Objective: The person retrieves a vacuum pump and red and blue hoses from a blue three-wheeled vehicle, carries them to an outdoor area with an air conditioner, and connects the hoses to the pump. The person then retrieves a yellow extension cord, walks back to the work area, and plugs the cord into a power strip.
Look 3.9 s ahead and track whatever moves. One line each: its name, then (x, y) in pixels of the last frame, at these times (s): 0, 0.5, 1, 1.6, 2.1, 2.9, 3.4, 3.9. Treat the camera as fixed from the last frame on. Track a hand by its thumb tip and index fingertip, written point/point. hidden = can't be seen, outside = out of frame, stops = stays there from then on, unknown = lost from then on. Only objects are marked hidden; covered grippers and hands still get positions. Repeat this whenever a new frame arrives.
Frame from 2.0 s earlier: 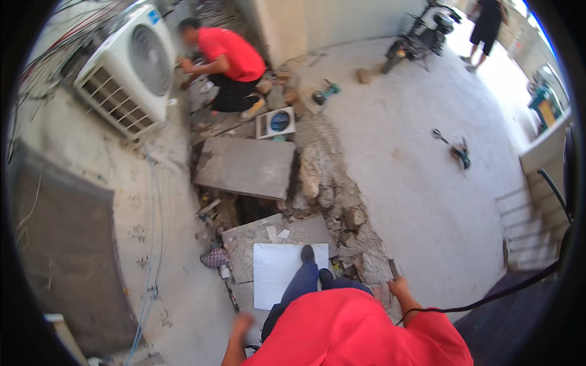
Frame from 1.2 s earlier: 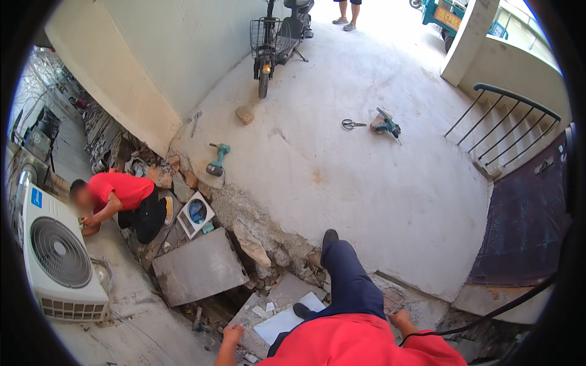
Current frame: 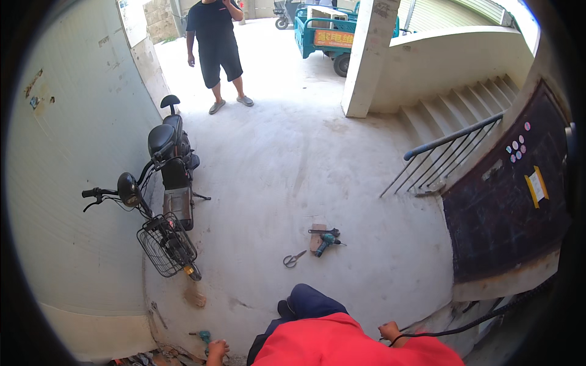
left hand: (226, 341)/(227, 342) (211, 309)/(211, 309) (217, 250)/(217, 253) (229, 176)/(229, 178) (220, 208)/(221, 214) (203, 190)/(203, 193) (192, 219)/(191, 225) (205, 186)/(206, 184)
right hand: (372, 328)/(373, 330) (341, 307)/(342, 310) (354, 241)/(355, 244) (342, 250)/(342, 255) (358, 192)/(360, 196) (345, 133)/(352, 141) (367, 183)/(386, 189) (401, 247)/(407, 254)

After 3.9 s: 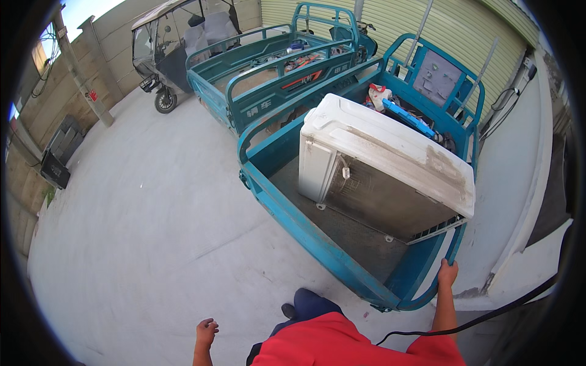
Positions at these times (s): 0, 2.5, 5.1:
blue and silver vacuum pump: hidden (339, 91) (305, 115)
left hand: (216, 329)/(214, 323) (162, 174)/(164, 175) (281, 146)/(287, 154)
right hand: (445, 261)/(450, 258) (250, 169)/(276, 169) (294, 145)/(291, 160)

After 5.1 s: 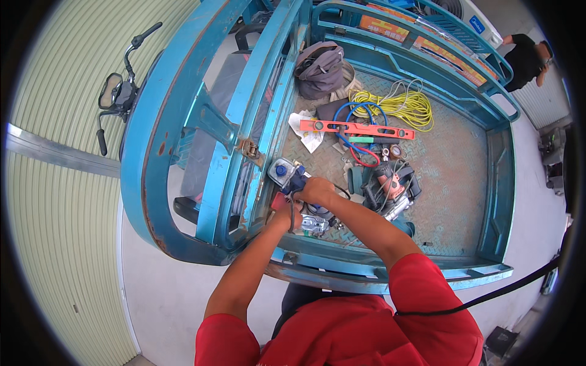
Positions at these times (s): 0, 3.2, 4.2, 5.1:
blue and silver vacuum pump: (299, 186) (298, 222) (269, 225) (272, 229)
red and blue hoses with gauge: (361, 137) (361, 137) (361, 137) (327, 132)
orange spirit level: (357, 129) (337, 131) (282, 97) (291, 99)
hammer with green and black handle: (364, 140) (341, 145) (281, 104) (262, 123)
left hand: (300, 215)/(301, 204) (319, 150)/(315, 134) (271, 120)/(262, 103) (301, 163)/(306, 159)
right hand: (298, 198)/(312, 190) (274, 241)/(275, 234) (246, 250)/(249, 242) (242, 252)/(243, 245)

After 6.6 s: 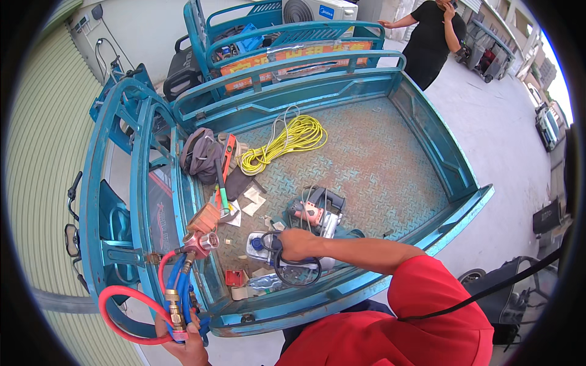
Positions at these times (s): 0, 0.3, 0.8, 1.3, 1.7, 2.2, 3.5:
blue and silver vacuum pump: (278, 249) (328, 211) (500, 282) (451, 345) (435, 347) (442, 343) (478, 250)
red and blue hoses with gauge: (172, 288) (173, 311) outside hidden hidden (488, 345) (470, 220)
left hand: (186, 312)/(165, 294) (177, 326)/(149, 301) (265, 364)/(232, 324) (400, 355)/(388, 323) (422, 335)/(418, 322) (410, 334)/(405, 329) (422, 241)/(421, 243)
right hand: (283, 255)/(283, 248) (348, 235)/(347, 226) (518, 280)/(516, 283) (462, 340)/(461, 343) (443, 346)/(443, 344) (442, 343)/(442, 341) (479, 259)/(478, 257)

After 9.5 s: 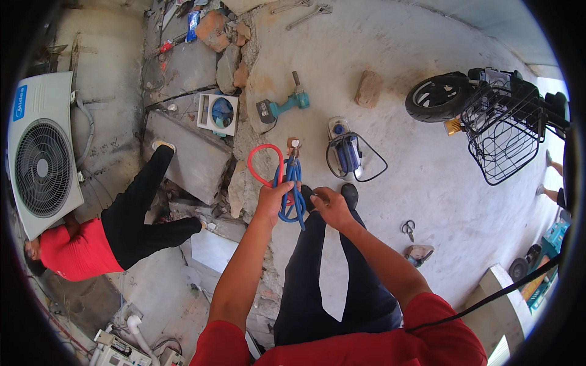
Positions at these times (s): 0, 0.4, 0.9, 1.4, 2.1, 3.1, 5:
red and blue hoses with gauge: (285, 181) (273, 167) (259, 164) (259, 153) (271, 160) (272, 155) (291, 98)
left hand: (291, 182)/(294, 179) (272, 167)/(275, 160) (228, 148)/(228, 154) (229, 149)/(231, 145) (265, 169)/(272, 150) (244, 152)/(245, 154) (221, 67)/(228, 62)
right hand: (315, 194)/(316, 189) (307, 176)/(302, 182) (376, 156)/(375, 158) (352, 164)/(351, 163) (288, 196)/(289, 181) (386, 167)/(387, 163) (358, 137)/(347, 145)

